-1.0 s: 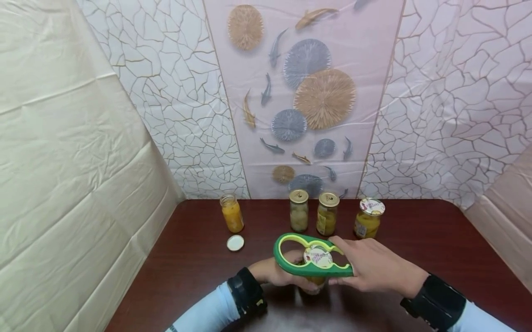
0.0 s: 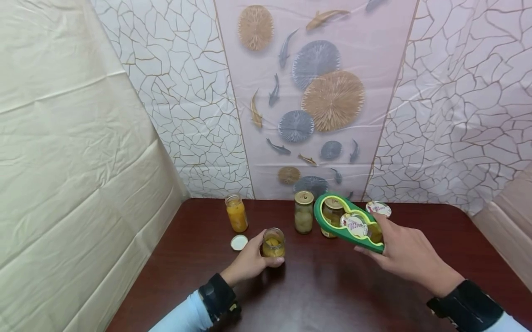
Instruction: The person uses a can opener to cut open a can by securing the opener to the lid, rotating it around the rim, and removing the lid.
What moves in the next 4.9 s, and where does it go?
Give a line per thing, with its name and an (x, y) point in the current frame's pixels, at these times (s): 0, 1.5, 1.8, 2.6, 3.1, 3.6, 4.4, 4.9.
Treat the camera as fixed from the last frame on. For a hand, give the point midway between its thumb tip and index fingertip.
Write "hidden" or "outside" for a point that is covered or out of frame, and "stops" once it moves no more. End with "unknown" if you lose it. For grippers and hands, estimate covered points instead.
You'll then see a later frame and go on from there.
green and yellow jar opener: (347, 222) (345, 230) (341, 229) (341, 228) (335, 235) (322, 251) (323, 251) (344, 234)
short glass jar of yellow pieces: (274, 244) (273, 214) stops
white printed jar lid: (354, 226) (351, 231) (348, 231) (347, 230) (339, 238) (330, 253) (331, 253) (320, 259)
left hand: (284, 241) (284, 210) (285, 210) (286, 247) (313, 247) (334, 246) (335, 247) (328, 248)
right hand: (367, 230) (365, 236) (361, 236) (358, 235) (350, 242) (339, 254) (339, 250) (358, 235)

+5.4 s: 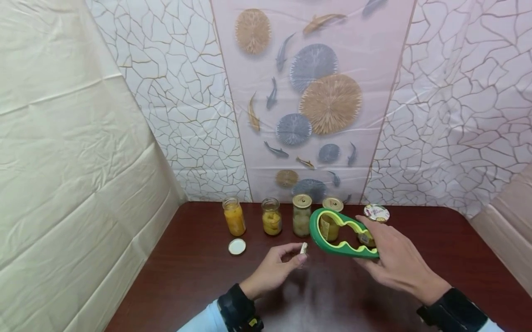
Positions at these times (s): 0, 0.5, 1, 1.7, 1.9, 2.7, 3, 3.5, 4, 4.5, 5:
green and yellow jar opener: (342, 234) (349, 216) (370, 208) (365, 210) (360, 210) (357, 215) (355, 216) (355, 218) (353, 219) (348, 224) (329, 231)
white printed jar lid: (303, 249) (275, 248) (274, 251) (271, 249) stops
tall glass jar of pale round pieces: (301, 218) (301, 218) (301, 218) (301, 218) (301, 218) (301, 218) (301, 218) (302, 217) (303, 217) (305, 230) (307, 246)
gold metal jar lid: (301, 201) (301, 201) (301, 201) (301, 201) (301, 201) (301, 201) (301, 201) (302, 201) (303, 200) (306, 212) (315, 226)
left hand: (312, 249) (287, 249) (283, 251) (280, 249) (279, 249) (281, 254) (298, 241) (305, 216) (310, 212) (316, 226) (325, 241)
right hand: (358, 235) (365, 220) (383, 213) (378, 215) (374, 217) (371, 221) (370, 222) (370, 223) (368, 224) (363, 228) (349, 232)

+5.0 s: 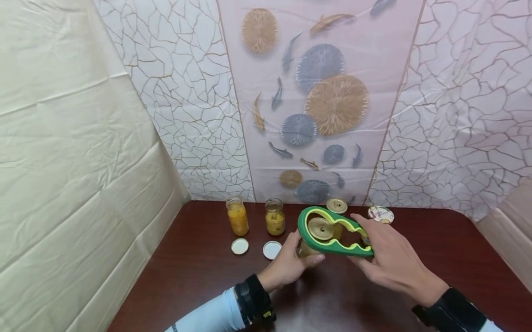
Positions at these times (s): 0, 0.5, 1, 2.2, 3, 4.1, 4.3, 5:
green and yellow jar opener: (333, 232) (327, 232) (326, 236) (332, 240) (359, 228) (359, 238) stops
tall glass jar of pale round pieces: (312, 247) (321, 256) (319, 258) (323, 270) (302, 250) (305, 216) stops
gold metal jar lid: (320, 228) (333, 234) (333, 238) (338, 242) (365, 230) (366, 241) stops
left hand: (329, 243) (335, 245) (334, 248) (332, 260) (312, 247) (311, 211) (311, 210) (308, 244)
right hand: (354, 234) (350, 235) (349, 240) (361, 240) (387, 236) (386, 244) stops

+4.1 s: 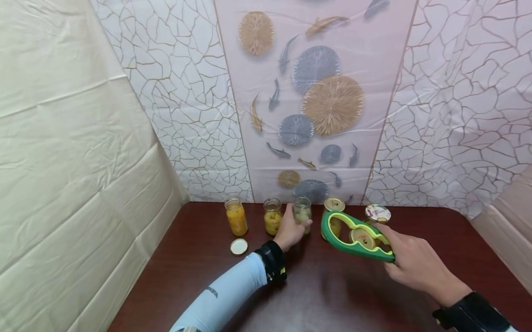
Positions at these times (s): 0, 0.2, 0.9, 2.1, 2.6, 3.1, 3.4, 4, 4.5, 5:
green and yellow jar opener: (357, 236) (357, 235) (359, 234) (331, 249) (329, 247) (331, 249) (331, 250) (360, 245) (359, 242) (364, 241)
gold metal jar lid: (363, 239) (364, 236) (366, 237) (338, 249) (335, 247) (336, 251) (337, 251) (310, 260) (306, 252) (300, 255)
left hand: (309, 211) (309, 210) (306, 243) (338, 246) (339, 249) (343, 247) (342, 249) (317, 258) (313, 251) (307, 255)
right hand: (383, 241) (384, 240) (385, 239) (358, 245) (353, 246) (353, 250) (352, 249) (374, 246) (374, 243) (378, 244)

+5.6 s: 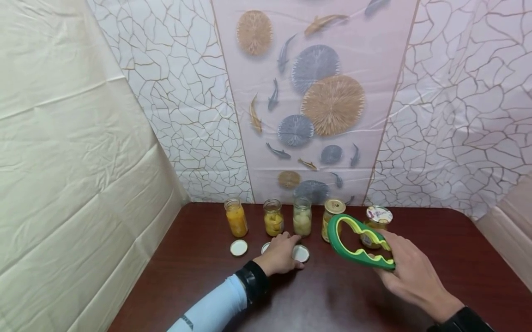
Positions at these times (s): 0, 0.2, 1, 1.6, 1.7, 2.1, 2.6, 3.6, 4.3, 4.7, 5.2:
green and yellow jar opener: (360, 243) (358, 237) (354, 224) (355, 222) (356, 222) (360, 222) (352, 225) (339, 233) (339, 230) (339, 232) (340, 238)
tall labelled glass jar of green pickles: (331, 223) (331, 223) (331, 223) (336, 224) (336, 224) (339, 225) (336, 241) (329, 252) (331, 249) (332, 251) (335, 261)
gold metal jar lid: (335, 207) (335, 207) (335, 207) (338, 207) (338, 207) (343, 207) (346, 223) (345, 235) (345, 232) (345, 234) (347, 239)
left hand: (308, 251) (310, 251) (321, 258) (341, 219) (345, 220) (347, 223) (348, 234) (343, 242) (344, 239) (345, 243) (348, 254)
right hand: (376, 245) (376, 241) (378, 228) (379, 226) (379, 226) (380, 228) (375, 229) (366, 239) (368, 238) (372, 246) (377, 247)

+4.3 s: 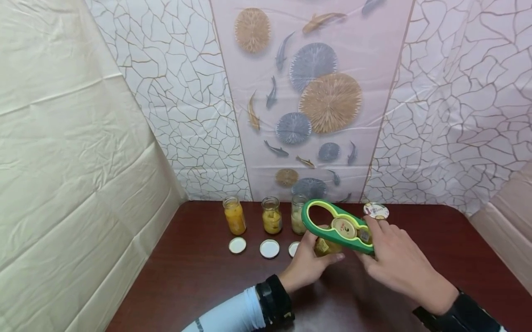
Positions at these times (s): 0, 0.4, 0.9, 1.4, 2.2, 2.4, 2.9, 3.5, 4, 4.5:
green and yellow jar opener: (337, 227) (336, 229) (338, 234) (338, 242) (371, 225) (375, 225) (380, 230) (375, 230) (372, 234) (373, 237)
tall labelled glass jar of green pickles: (329, 245) (330, 247) (333, 257) (334, 266) (333, 256) (334, 251) (334, 236) (335, 222) stops
gold metal jar lid: (343, 228) (343, 231) (344, 235) (345, 243) (377, 227) (381, 227) (386, 232) (381, 233) (378, 237) (379, 239)
left hand: (342, 235) (343, 240) (346, 250) (346, 258) (341, 256) (343, 250) (343, 236) (343, 221) (342, 218) (337, 223)
right hand: (365, 234) (369, 242) (374, 243) (373, 249) (398, 236) (399, 236) (403, 241) (399, 242) (395, 245) (397, 247)

